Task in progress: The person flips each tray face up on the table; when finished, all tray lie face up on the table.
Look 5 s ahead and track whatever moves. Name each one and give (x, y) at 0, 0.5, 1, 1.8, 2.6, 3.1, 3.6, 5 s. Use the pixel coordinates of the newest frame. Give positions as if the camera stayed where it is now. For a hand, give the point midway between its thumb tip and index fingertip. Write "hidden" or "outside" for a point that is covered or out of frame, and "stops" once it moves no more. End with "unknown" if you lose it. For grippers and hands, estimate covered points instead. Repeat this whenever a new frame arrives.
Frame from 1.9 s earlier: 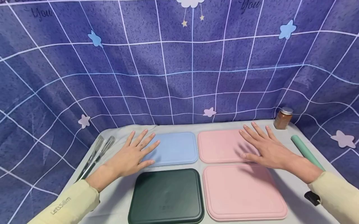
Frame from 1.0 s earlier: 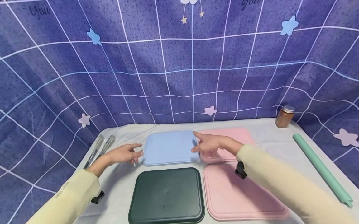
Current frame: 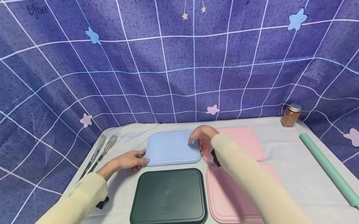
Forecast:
light blue tray: (173, 148) (173, 148) (170, 146) (166, 142) (164, 140) (163, 139) (166, 138) (175, 138)
left hand: (144, 155) (143, 154) (139, 150) (136, 141) (136, 137) (137, 134) (140, 131) (156, 129)
right hand: (190, 144) (190, 146) (190, 148) (186, 147) (185, 142) (183, 145) (157, 115) (156, 109)

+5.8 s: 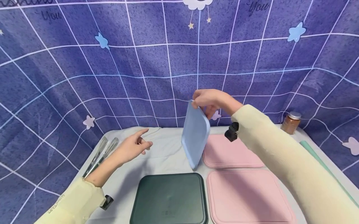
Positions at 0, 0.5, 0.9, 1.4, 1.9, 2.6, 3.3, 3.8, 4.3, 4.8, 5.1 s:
light blue tray: (196, 134) (191, 134) (188, 137) (186, 140) (181, 141) (175, 147) (175, 152) stops
left hand: (147, 135) (151, 143) (154, 146) (153, 150) (146, 147) (142, 147) (143, 151) stops
right hand: (189, 104) (204, 107) (204, 113) (203, 118) (201, 124) (200, 139) (200, 144) (198, 146) stops

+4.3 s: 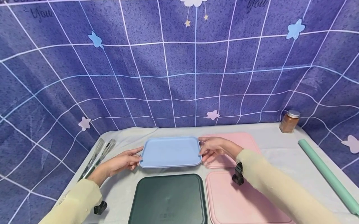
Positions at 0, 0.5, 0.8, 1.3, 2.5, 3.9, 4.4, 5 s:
left hand: (140, 153) (140, 154) (140, 154) (140, 155) (140, 155) (141, 147) (176, 139) (201, 152)
right hand: (195, 146) (195, 146) (194, 147) (194, 147) (194, 148) (198, 141) (236, 139) (251, 145)

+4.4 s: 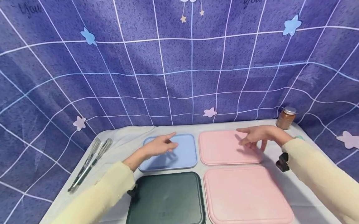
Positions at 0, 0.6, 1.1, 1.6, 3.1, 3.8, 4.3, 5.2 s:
left hand: (174, 138) (198, 151) (198, 159) (199, 155) (200, 147) (201, 144) (201, 141) (203, 135)
right hand: (234, 136) (248, 143) (248, 143) (249, 143) (250, 143) (248, 143) (248, 143) (242, 136)

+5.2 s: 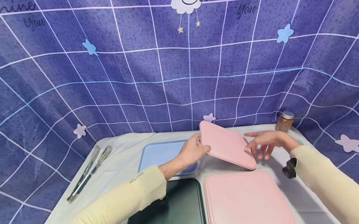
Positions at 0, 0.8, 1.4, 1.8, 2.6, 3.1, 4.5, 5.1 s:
small pink tray: (227, 146) (229, 146) (230, 147) (230, 146) (232, 145) (237, 142) (240, 132) (235, 139)
left hand: (202, 140) (204, 138) (205, 138) (205, 137) (212, 137) (211, 153) (199, 143) (196, 145)
right hand: (241, 140) (201, 122) (203, 128) (203, 126) (206, 123) (213, 117) (253, 107) (249, 117)

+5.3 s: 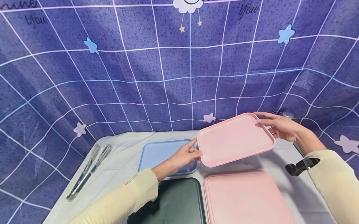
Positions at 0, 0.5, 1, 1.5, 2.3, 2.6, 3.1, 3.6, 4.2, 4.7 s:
small pink tray: (236, 140) (232, 145) (232, 146) (233, 150) (233, 152) (232, 152) (231, 153) (229, 153) stops
left hand: (196, 145) (194, 146) (195, 145) (198, 149) (198, 150) stops
right hand: (251, 119) (254, 131) (253, 135) (256, 141) (255, 144) (254, 146) (253, 147) (250, 146) stops

